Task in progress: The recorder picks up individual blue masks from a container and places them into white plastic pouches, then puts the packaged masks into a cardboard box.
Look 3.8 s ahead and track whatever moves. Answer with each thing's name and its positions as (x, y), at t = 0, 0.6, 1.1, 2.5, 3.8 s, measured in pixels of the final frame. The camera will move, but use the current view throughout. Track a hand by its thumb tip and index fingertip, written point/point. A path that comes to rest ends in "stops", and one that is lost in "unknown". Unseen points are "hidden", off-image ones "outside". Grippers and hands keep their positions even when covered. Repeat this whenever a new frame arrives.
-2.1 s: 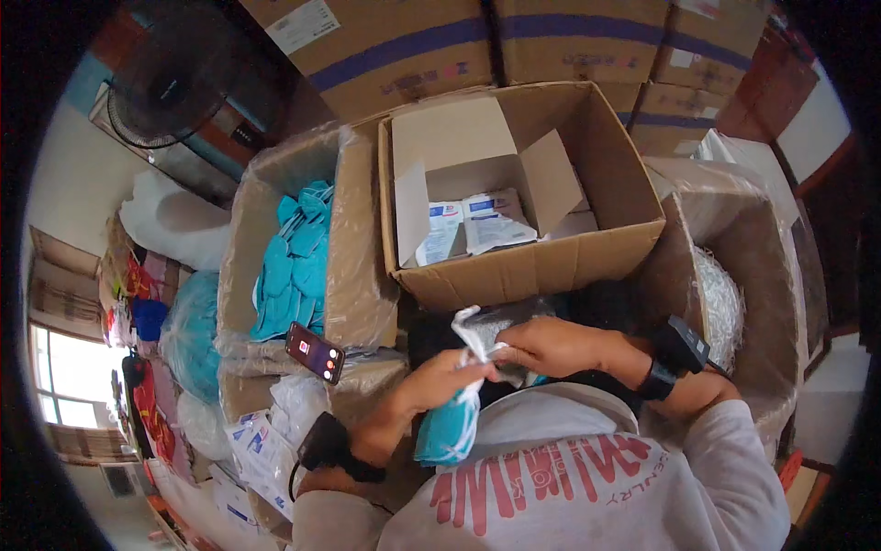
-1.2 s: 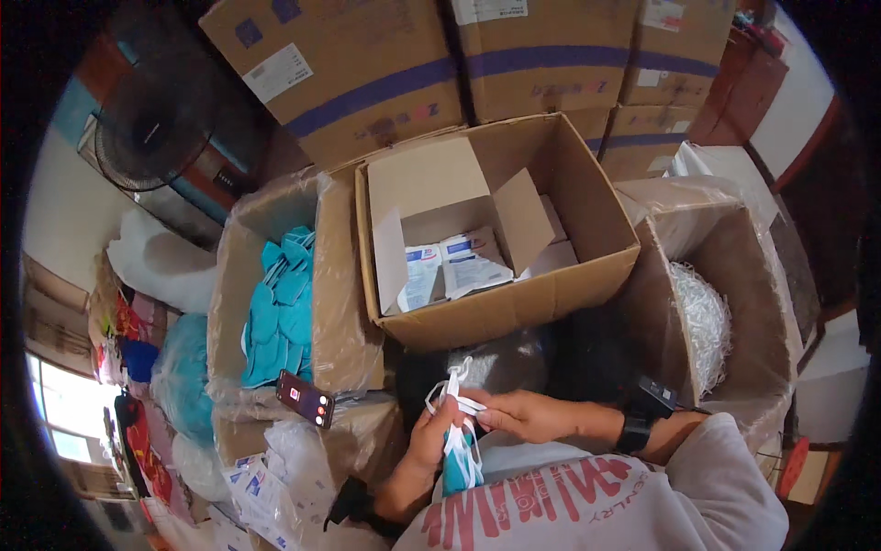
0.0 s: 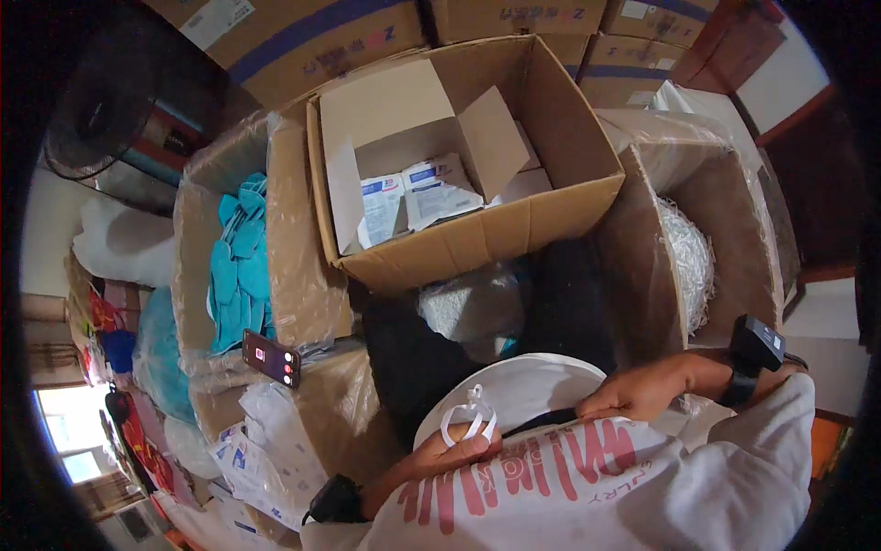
teal face masks: hidden hidden hidden (426, 343) (389, 294)
white elastic straps: (471, 420) (494, 396) (502, 407) (449, 312) (441, 315)
left hand: (482, 437)/(488, 454) (505, 417)/(499, 405) (492, 443)/(499, 432) (389, 292)/(398, 298) (351, 246)/(356, 256)
right hand: (592, 434)/(589, 436) (533, 429)/(527, 423) (628, 409)/(616, 414) (455, 349)/(452, 348) (370, 437)/(370, 421)

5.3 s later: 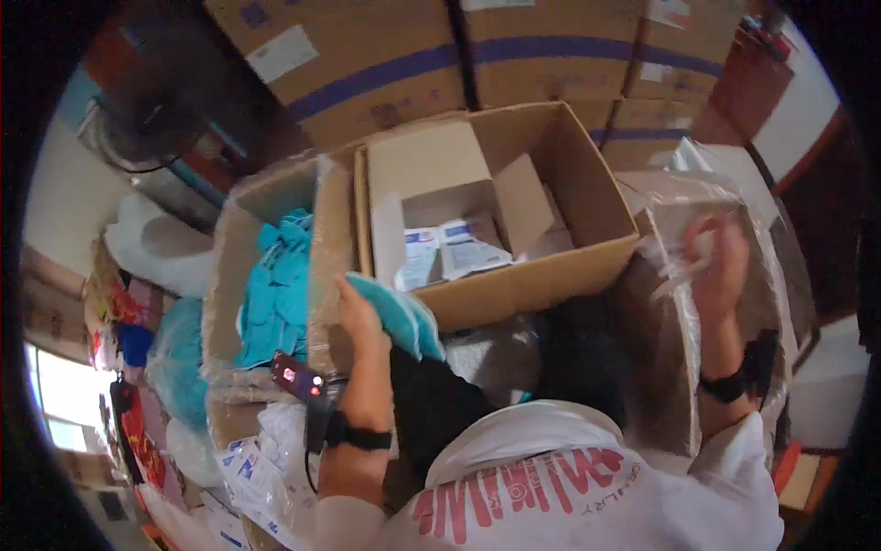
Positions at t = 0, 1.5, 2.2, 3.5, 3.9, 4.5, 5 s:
white plastic mask pouch: (471, 249) (469, 247) (466, 189) (474, 426) (420, 395) (447, 384) (441, 362)
teal mask with white straps: hidden hidden hidden hidden (440, 378) (526, 333) (617, 277)
left hand: (339, 276)/(368, 276) (468, 261)/(455, 262) (437, 205)/(437, 203) (480, 366)/(482, 376) (409, 329)/(414, 330) (431, 321)/(433, 318) (384, 336)/(391, 334)
right hand: (705, 231)/(680, 238) (618, 338)/(616, 331) (604, 298)/(602, 289) (494, 396)/(500, 384) (502, 432)/(510, 418) (469, 363)/(472, 351) (595, 215)/(564, 215)

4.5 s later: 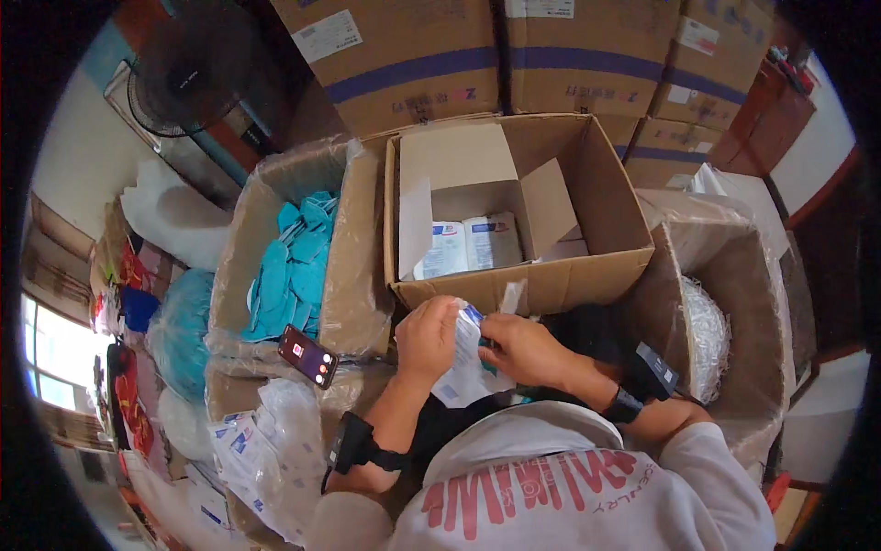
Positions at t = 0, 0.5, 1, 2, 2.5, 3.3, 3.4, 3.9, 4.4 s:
white plastic mask pouch: (468, 361) (465, 340) (469, 349) (251, 373) (270, 429) (279, 417) stops
teal mask with white straps: (543, 322) (633, 272) (540, 393) (639, 153) (580, 208) (495, 294) (476, 295) (491, 315) (495, 323)
teal mask with white straps: hidden (635, 282) (540, 397) (674, 232) (605, 293) (559, 367) (593, 287) (503, 311) (500, 323)
left hand: (449, 305)/(450, 304) (401, 316)/(408, 316) (435, 323)/(434, 320) (230, 415)/(216, 405) (305, 445)/(303, 449) (481, 294)/(487, 281) (468, 297)/(472, 286) (450, 308)/(478, 299) (490, 328)/(491, 311)
right hand: (483, 350)/(487, 339) (616, 212)/(587, 211) (483, 342)/(487, 342) (657, 211)/(645, 210) (613, 236)/(599, 239) (577, 288)/(567, 284) (621, 255)/(613, 250) (538, 297)/(537, 279) (530, 313)/(529, 296)

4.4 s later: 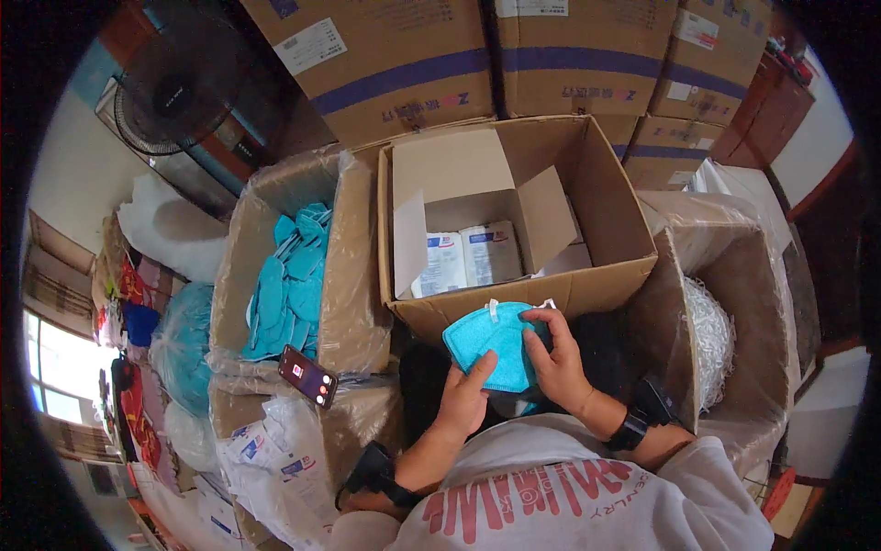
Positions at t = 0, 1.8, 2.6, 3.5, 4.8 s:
teal mask with white straps: (493, 347) (396, 375) (452, 453) (445, 460) (462, 433)
teal mask with white straps: (498, 347) (399, 378) (455, 453) (447, 460) (462, 433)
left hand: (488, 353)/(489, 332) (408, 299)/(408, 315) (496, 407)/(498, 404) (485, 425)/(483, 420) (481, 393)/(476, 382)
right hand: (529, 336)/(528, 318) (528, 342)/(529, 354) (517, 358)/(515, 381) (511, 434)/(514, 438) (488, 394)/(499, 409)

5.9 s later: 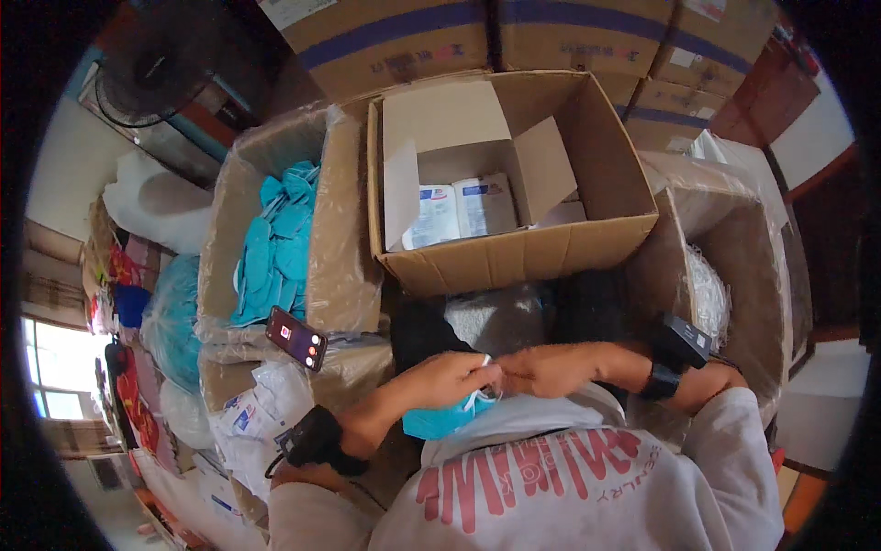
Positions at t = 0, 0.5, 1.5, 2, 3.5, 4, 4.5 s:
teal mask with white straps: (443, 416) (460, 415) (496, 411) (495, 416) (452, 423) (451, 413) (404, 432)
teal mask with white straps: (446, 416) (461, 415) (496, 411) (495, 416) (482, 393) (479, 382) (416, 403)
left hand: (495, 375)/(489, 382) (507, 439)/(499, 436) (528, 460)/(507, 451) (523, 463)/(518, 458) (459, 335)/(472, 352) (453, 331)/(467, 346) (397, 362)/(407, 373)
right hand: (497, 385)/(495, 384) (533, 438)/(535, 423) (626, 439)/(617, 441) (649, 435)/(642, 439) (544, 311)/(537, 325) (500, 346)/(516, 374) (631, 298)/(634, 317)

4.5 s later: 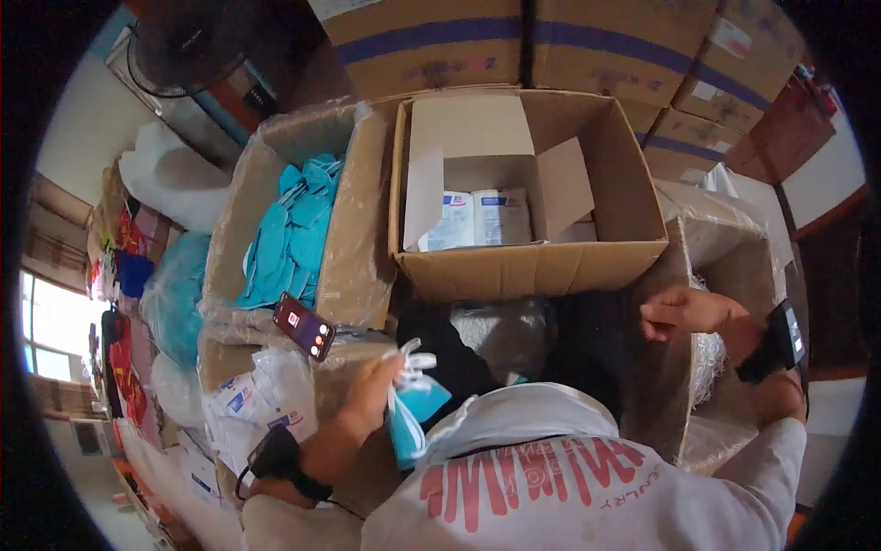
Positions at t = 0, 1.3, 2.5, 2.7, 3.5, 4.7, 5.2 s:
teal mask with white straps: (407, 427) (385, 346) (451, 377) (443, 389) (374, 413) (426, 343) (399, 232)
teal mask with white straps: (423, 399) (405, 302) (456, 375) (448, 386) (374, 413) (430, 341) (404, 227)
left hand: (408, 357)/(417, 369) (335, 244)/(354, 253) (485, 327)/(483, 299) (482, 334)/(485, 324) (409, 388)/(411, 378) (410, 253)/(419, 278) (335, 160)/(361, 185)
right hand: (638, 317)/(639, 335) (594, 268)/(584, 286) (473, 309)/(474, 323) (484, 322)/(488, 321) (609, 386)/(612, 396) (480, 313)/(475, 313) (425, 400)/(430, 388)

